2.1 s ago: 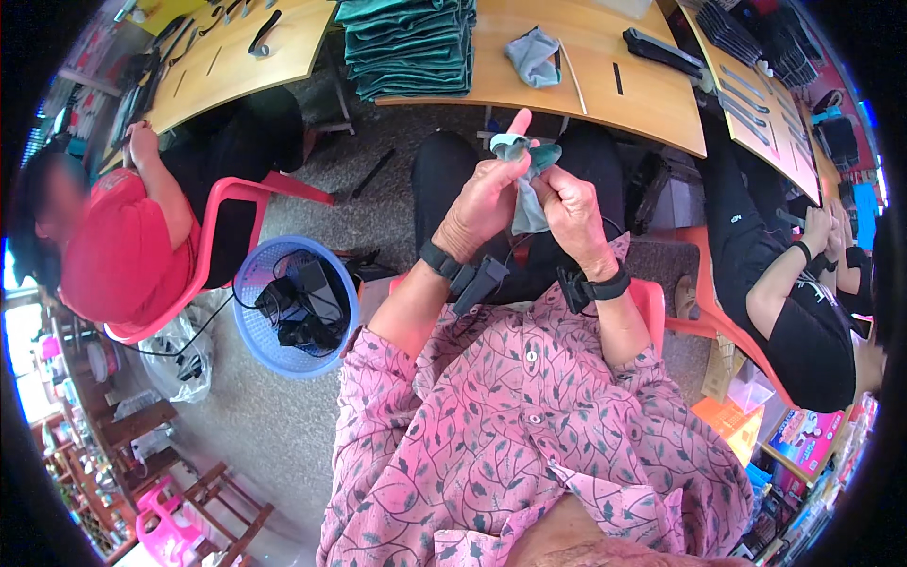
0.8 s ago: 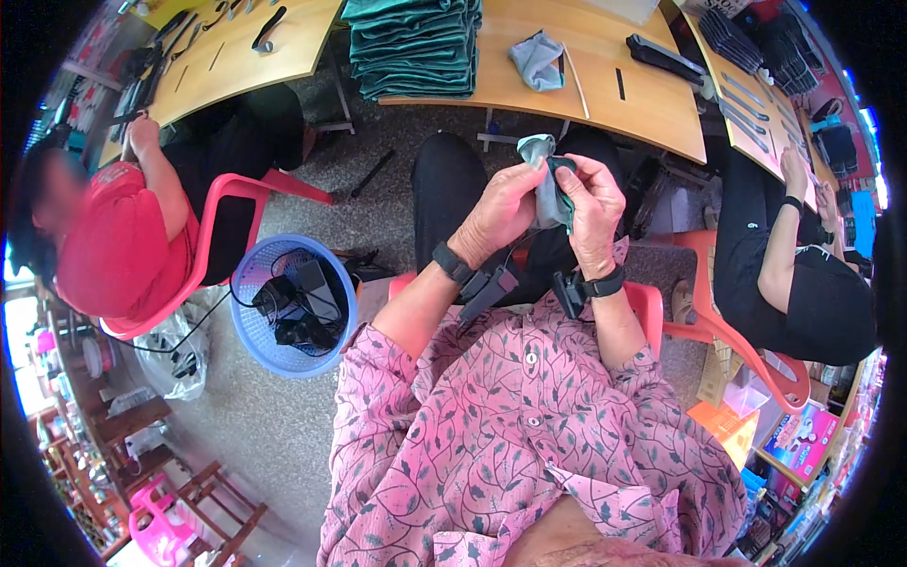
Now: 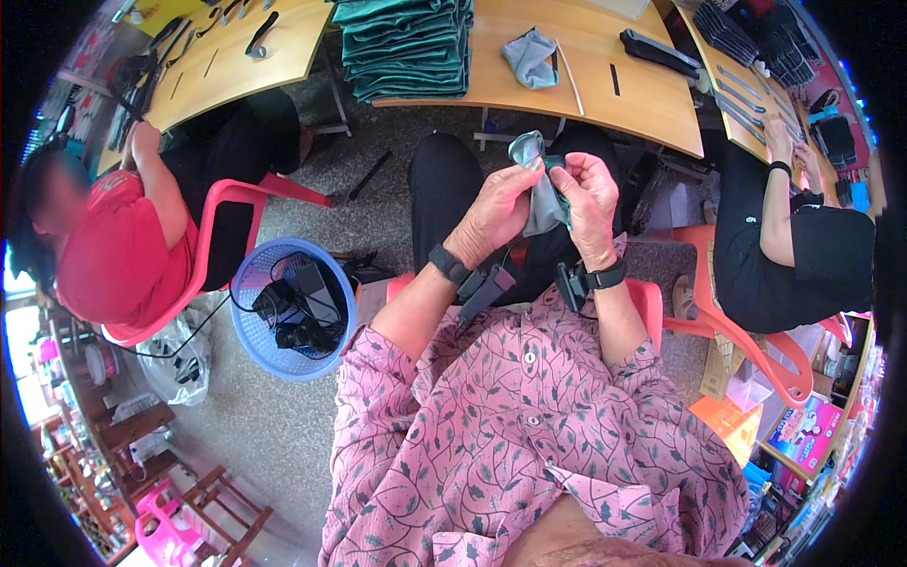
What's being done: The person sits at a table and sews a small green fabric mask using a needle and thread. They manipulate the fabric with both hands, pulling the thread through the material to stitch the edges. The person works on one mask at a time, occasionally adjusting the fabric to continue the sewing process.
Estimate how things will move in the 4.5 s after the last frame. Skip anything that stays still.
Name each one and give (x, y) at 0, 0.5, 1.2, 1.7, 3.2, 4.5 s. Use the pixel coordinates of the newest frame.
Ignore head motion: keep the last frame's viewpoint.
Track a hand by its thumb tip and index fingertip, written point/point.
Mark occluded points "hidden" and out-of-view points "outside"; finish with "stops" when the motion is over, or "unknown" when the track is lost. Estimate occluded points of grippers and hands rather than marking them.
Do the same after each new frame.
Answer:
left hand: (536, 166)/(547, 168) (542, 177)/(548, 185) (520, 153)/(514, 131) (549, 188)/(550, 179) (529, 185)/(527, 171) (532, 165)/(529, 166)

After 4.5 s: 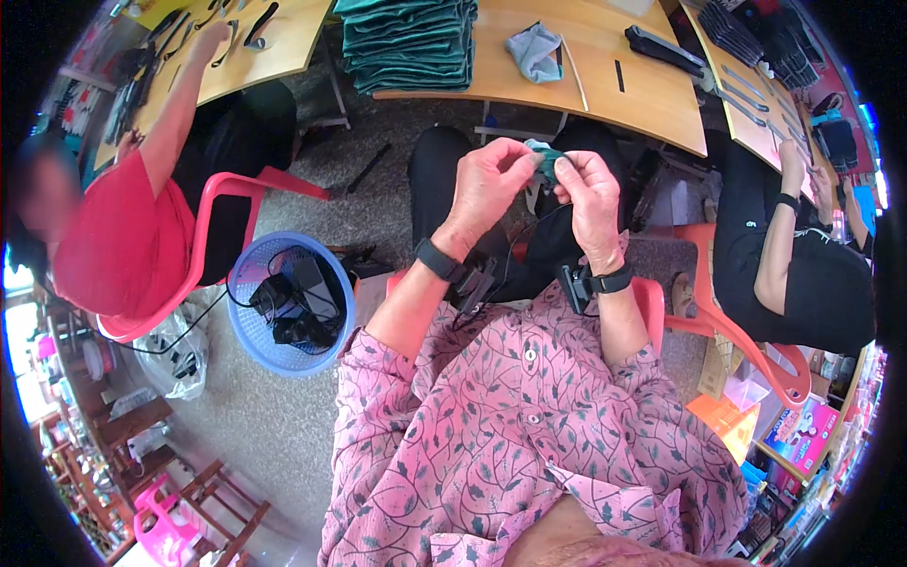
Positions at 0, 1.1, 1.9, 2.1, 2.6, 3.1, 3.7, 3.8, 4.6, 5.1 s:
small green fabric piece with gray lining: (546, 163) (546, 162) (557, 181) (546, 162) (534, 158) (543, 166) (564, 169) (563, 163) (548, 164) (564, 170)
left hand: (536, 161)/(533, 161) (532, 168)/(535, 158) (543, 175)/(545, 188) (537, 159)/(541, 171) (516, 144)/(512, 152) (530, 153)/(522, 161) (555, 174)/(541, 176) (566, 187)/(556, 185) (544, 164)/(539, 166) (531, 162)/(525, 157)
right hand: (562, 162)/(560, 163) (552, 183)/(557, 179) (574, 168)/(575, 160) (574, 169)/(578, 162) (546, 184)/(559, 167) (548, 180)/(559, 178) (588, 150)/(577, 161) (591, 151)/(580, 160) (561, 161)/(556, 171) (590, 152)/(574, 149)

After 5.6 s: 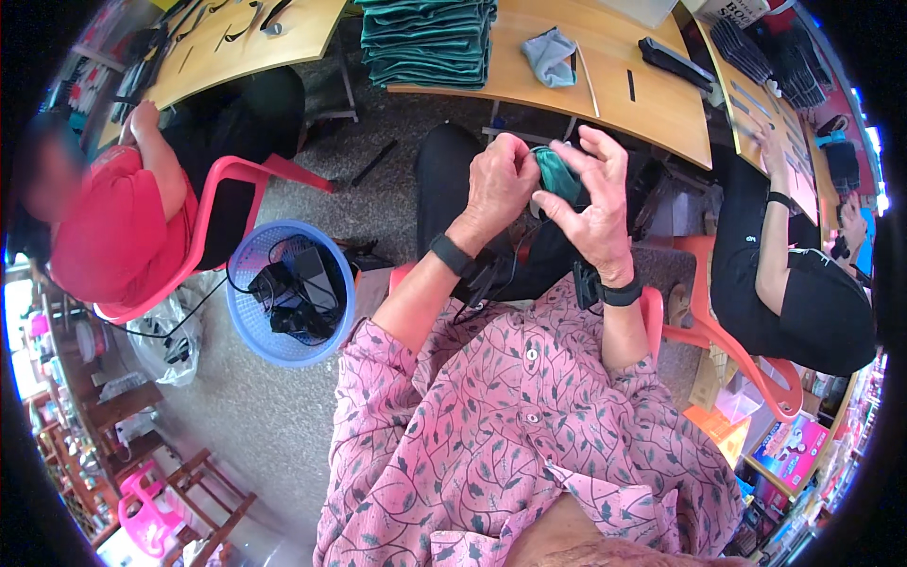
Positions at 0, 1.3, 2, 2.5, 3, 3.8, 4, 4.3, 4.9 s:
small green fabric piece with gray lining: (557, 174) (575, 192) (575, 181) (559, 178) (569, 180) (590, 172) (580, 169) (579, 169) (565, 161)
left hand: (531, 158)/(520, 155) (559, 195)/(562, 184) (554, 186)/(548, 179) (555, 178)/(557, 164) (563, 183)/(564, 180) (571, 194)/(566, 190) (564, 183)/(561, 178) (560, 175)/(554, 169) (554, 177)/(545, 165)
right hand: (545, 196)/(558, 150) (580, 165)/(578, 175) (598, 153)/(580, 172) (578, 166)/(578, 147) (582, 166)/(585, 158) (610, 158)/(614, 152) (597, 160)/(603, 152) (596, 161)/(603, 154) (574, 172)/(582, 164)

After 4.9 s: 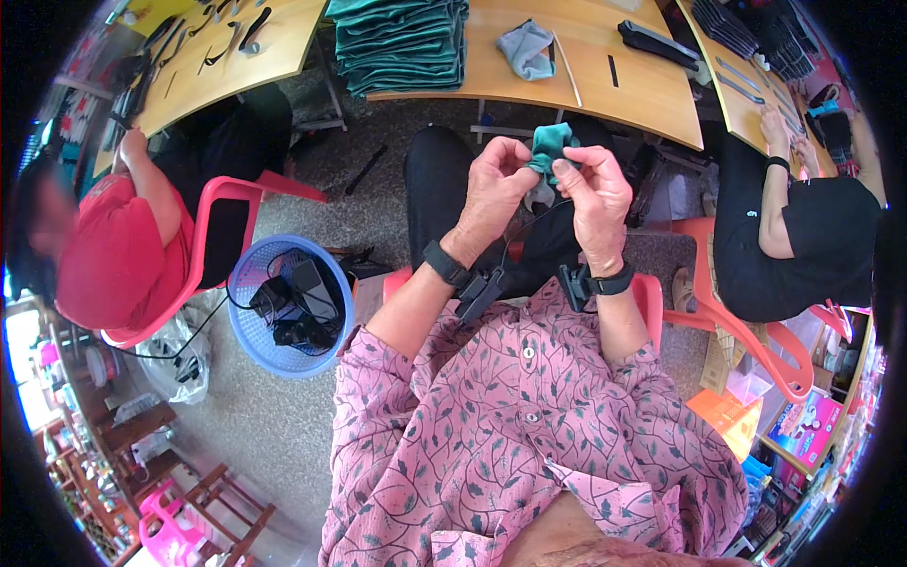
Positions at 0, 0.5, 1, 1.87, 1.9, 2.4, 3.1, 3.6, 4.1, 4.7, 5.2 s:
small green fabric piece with gray lining: (548, 155) (542, 156) (544, 157) (526, 153) (526, 154) (553, 143) (530, 159) (540, 174) (519, 159) (522, 157) (519, 169)
left hand: (539, 172)/(530, 160) (532, 165)/(523, 158) (534, 167)/(533, 154) (518, 161)/(505, 153) (518, 162)/(505, 153) (537, 163)/(540, 145) (511, 157)/(507, 140) (530, 173)/(535, 161) (489, 142)/(496, 135) (514, 153)/(507, 145) (496, 148)/(500, 138)
right hand: (557, 165)/(565, 157) (557, 166)/(564, 154) (553, 160)/(559, 150) (531, 179)/(540, 168) (530, 178)/(540, 167) (567, 154)/(570, 147) (527, 180)/(538, 164) (563, 156)/(560, 152) (553, 164)/(549, 155) (531, 172)/(538, 170) (516, 194)/(527, 193)

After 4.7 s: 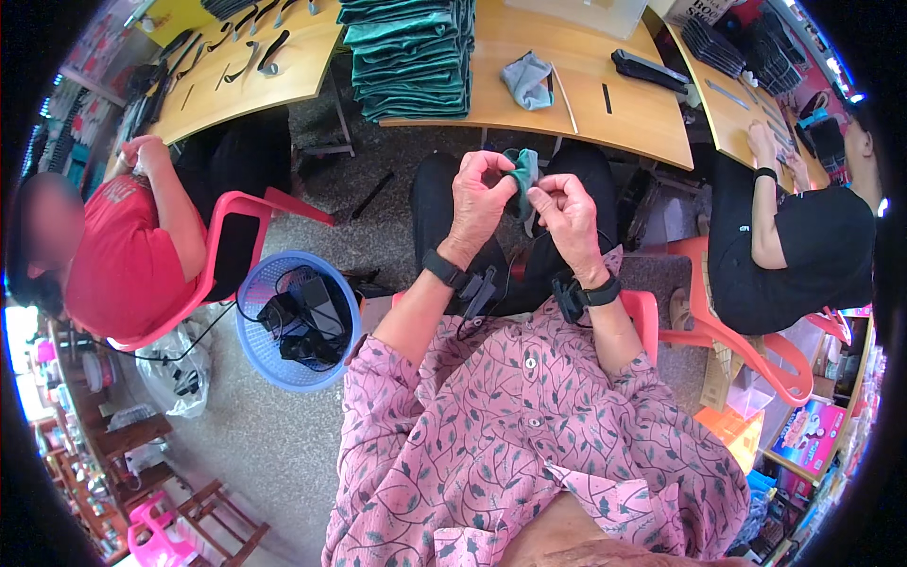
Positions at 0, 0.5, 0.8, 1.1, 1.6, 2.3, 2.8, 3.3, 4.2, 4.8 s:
small green fabric piece with gray lining: (523, 181) (520, 192) (517, 194) (536, 196) (550, 187) (540, 180) (530, 182) (541, 178) (546, 200) (547, 205)
left hand: (515, 177)/(509, 170) (499, 173)/(503, 163) (517, 183)/(518, 163) (517, 183)/(522, 164) (524, 168)/(522, 170) (528, 171)/(530, 183) (523, 170)/(522, 175) (551, 205)/(544, 178) (535, 192)/(542, 184) (538, 197)/(534, 193)
right hand: (531, 195)/(538, 194) (518, 215)/(527, 214) (513, 215)/(521, 214) (554, 182)/(548, 189) (574, 172)/(569, 178) (566, 173)/(569, 177) (543, 190)/(551, 195) (560, 179)/(559, 189) (570, 175)/(568, 173) (563, 185)/(566, 188)

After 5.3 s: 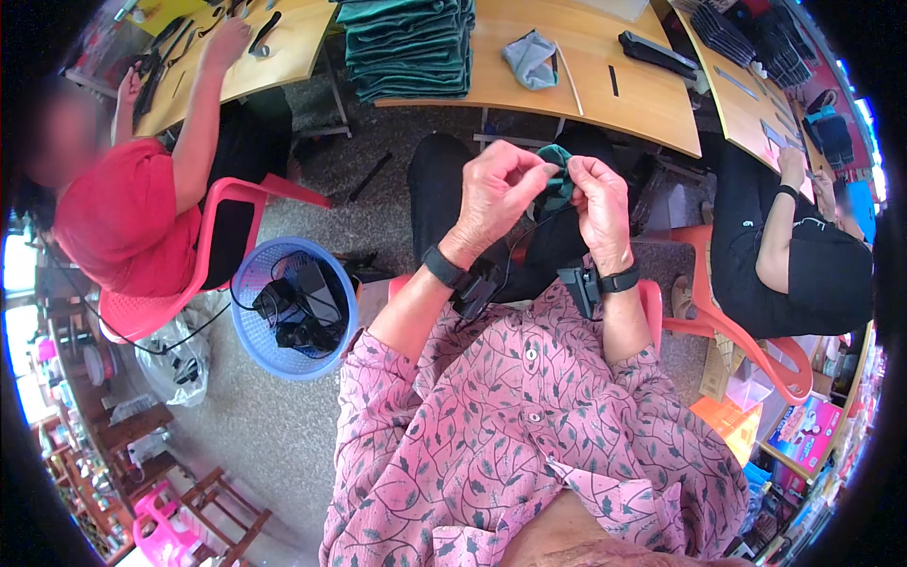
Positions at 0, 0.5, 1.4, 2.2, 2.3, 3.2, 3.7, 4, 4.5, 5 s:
small green fabric piece with gray lining: (556, 176) (545, 164) (508, 161) (524, 168) (533, 169) (547, 178) (552, 174) (546, 163) (539, 186) (535, 187)
left hand: (546, 171)/(537, 166) (528, 154)/(531, 157) (457, 128)/(470, 139) (488, 131)/(499, 137) (498, 137)/(502, 143) (526, 158)/(525, 164) (544, 179)/(543, 170) stops
right hand: (575, 160)/(567, 163) (577, 160)/(573, 144) (564, 169)/(558, 162) (564, 168)/(559, 159) (573, 162)/(570, 156) (570, 161)/(569, 161) (561, 165)/(563, 164) (536, 179)/(547, 174) (557, 171)/(555, 156) (554, 174)/(546, 157)

